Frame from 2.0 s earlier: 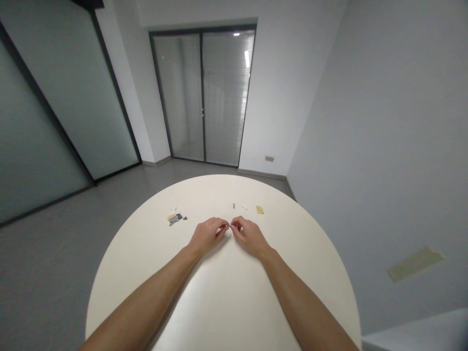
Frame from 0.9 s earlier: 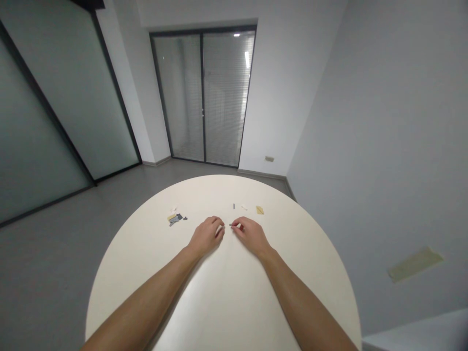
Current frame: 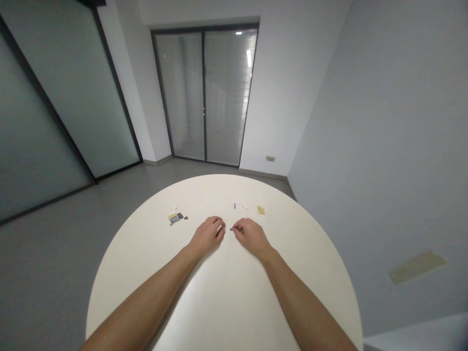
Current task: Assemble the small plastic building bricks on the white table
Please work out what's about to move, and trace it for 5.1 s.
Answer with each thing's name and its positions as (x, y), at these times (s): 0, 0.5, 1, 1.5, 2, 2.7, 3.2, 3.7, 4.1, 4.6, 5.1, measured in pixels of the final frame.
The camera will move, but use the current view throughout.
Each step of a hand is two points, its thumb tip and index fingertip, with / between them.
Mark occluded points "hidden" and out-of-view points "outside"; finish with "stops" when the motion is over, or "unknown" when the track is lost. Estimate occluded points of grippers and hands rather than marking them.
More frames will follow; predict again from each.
small gray brick: (232, 229) (233, 229) (234, 229) (236, 226) (231, 222) (231, 206) stops
left hand: (223, 230)/(226, 228) (223, 230)/(226, 228) (223, 230)/(226, 228) (223, 230)/(226, 228) (223, 229)/(226, 228) (223, 230)/(226, 229) (224, 230)/(226, 228) (220, 226)/(221, 224) (200, 219)/(193, 217) (203, 220)/(198, 219) (204, 220)/(200, 218)
right hand: (236, 229)/(234, 229) (239, 229)/(234, 229) (238, 230)/(233, 229) (240, 228)/(237, 228) (236, 227)/(229, 223) (229, 215)/(229, 209) (228, 214)/(231, 204) (234, 229)/(230, 222) stops

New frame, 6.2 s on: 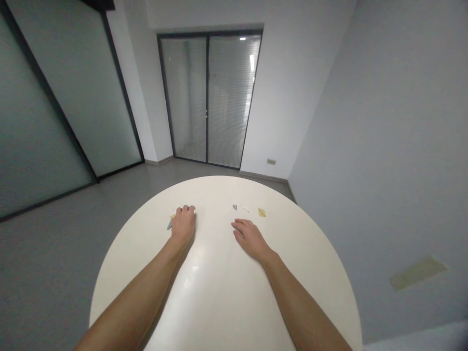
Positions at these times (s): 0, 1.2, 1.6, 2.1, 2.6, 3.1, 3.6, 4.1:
left hand: (190, 214)/(194, 211) (228, 231)/(231, 227) (226, 229)/(230, 227) stops

